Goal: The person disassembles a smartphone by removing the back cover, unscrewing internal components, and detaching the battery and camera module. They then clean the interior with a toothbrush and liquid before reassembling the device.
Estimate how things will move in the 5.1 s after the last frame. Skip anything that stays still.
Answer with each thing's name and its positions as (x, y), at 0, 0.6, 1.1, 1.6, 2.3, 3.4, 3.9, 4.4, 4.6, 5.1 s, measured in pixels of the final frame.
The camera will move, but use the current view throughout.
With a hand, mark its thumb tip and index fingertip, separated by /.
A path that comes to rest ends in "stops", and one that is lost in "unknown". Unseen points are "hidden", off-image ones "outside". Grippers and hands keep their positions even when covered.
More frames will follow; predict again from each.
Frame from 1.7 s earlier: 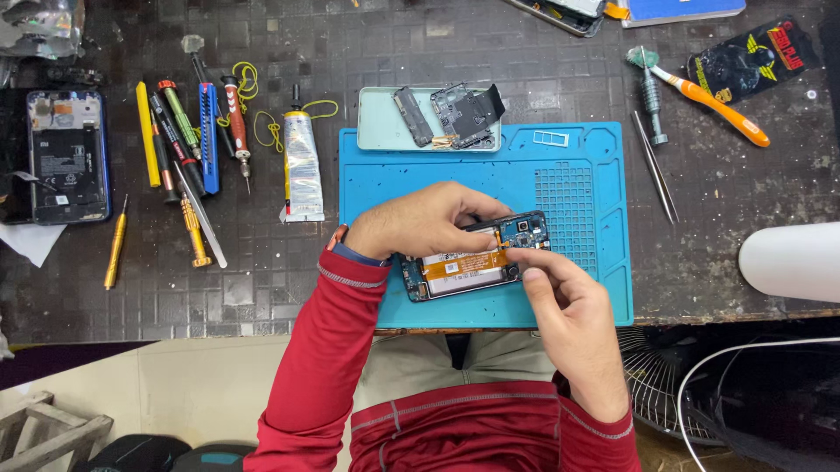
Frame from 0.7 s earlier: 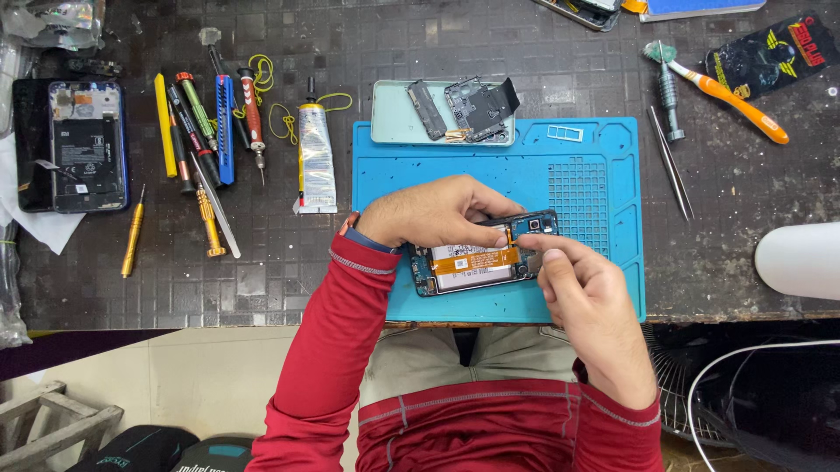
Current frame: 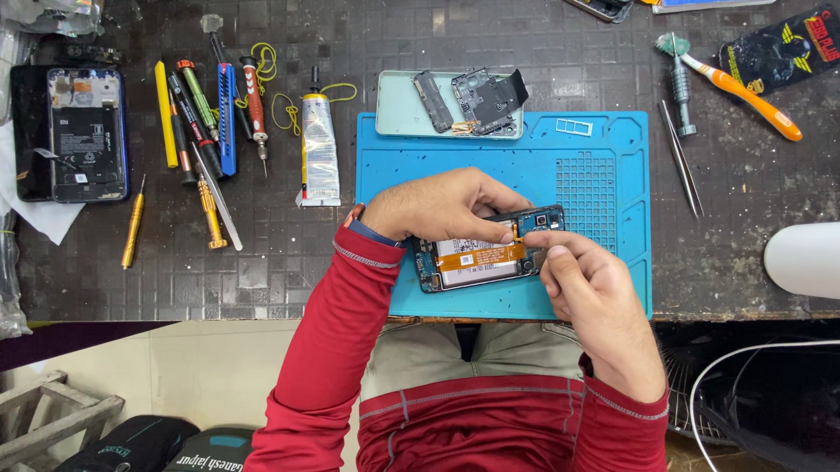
left hand: (509, 241)/(542, 216) (509, 240)/(541, 216) (508, 242)/(540, 217) (507, 245)/(541, 218) (508, 246)/(542, 219) (511, 241)/(540, 209) (516, 248)/(535, 222) (514, 264)/(520, 225) (520, 255)/(518, 222) (500, 281)/(534, 215)
right hand: (554, 248)/(528, 242) (566, 265)/(550, 243) (535, 289)/(530, 258) (544, 272)/(526, 261) (541, 285)/(527, 262) (544, 300)/(536, 271) (554, 299)/(545, 272) (554, 298)/(541, 277) (566, 298)/(551, 277) (712, 172)/(721, 158)

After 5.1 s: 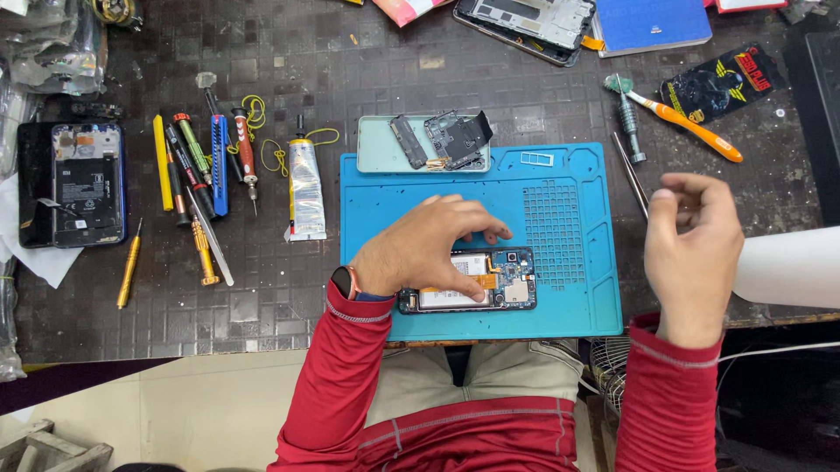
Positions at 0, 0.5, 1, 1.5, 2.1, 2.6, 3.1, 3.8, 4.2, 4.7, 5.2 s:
orange and white toothbrush: (675, 117) (675, 117) (673, 123) (667, 134) (499, 266) (467, 273) (463, 271) (462, 287) (455, 314) (465, 309) (462, 308)
large white plastic bottle: (790, 267) (790, 267) (790, 267) (790, 267) (790, 267) (790, 267) (790, 267) (790, 267) (807, 255) (726, 223) (703, 220)
grey-green precision screwdriver: (629, 125) (629, 125) (629, 125) (606, 138) stops
left hand: (480, 304)/(507, 240) (477, 290)/(511, 232) (473, 287)/(507, 232) (474, 287)/(504, 229) (504, 248)/(508, 264) (490, 244)/(483, 276) (486, 236)/(479, 267) (495, 265)/(491, 290) (496, 310)/(466, 322) (506, 305)/(475, 309) (508, 303)/(475, 314)
right hand: (663, 195)/(670, 182) (662, 165)/(682, 149) (673, 157)/(695, 133) (685, 156)/(693, 159) (514, 283)/(523, 276) (770, 298)/(806, 294) (768, 285)/(809, 274) (813, 266)/(817, 255) (770, 247)/(809, 233) (678, 243)/(665, 236) (639, 250)/(607, 249)

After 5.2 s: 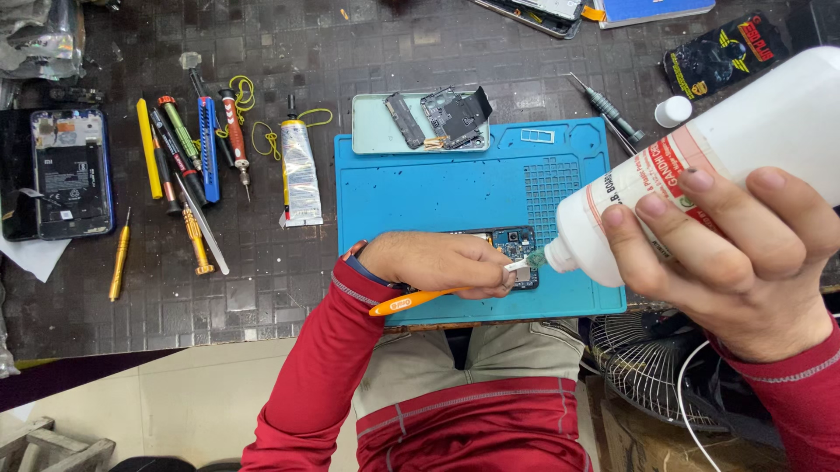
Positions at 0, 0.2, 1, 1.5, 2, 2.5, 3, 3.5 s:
large white plastic bottle: (715, 173) (709, 169) (703, 166) (707, 169) (775, 160) (782, 169) (798, 167) (798, 167)
right hand: (640, 219)/(608, 218) (636, 221)/(607, 219) (630, 224)/(610, 219) (648, 221)/(620, 213) (699, 183)/(747, 152) (791, 156)/(793, 143) (683, 139)/(686, 99) unknown

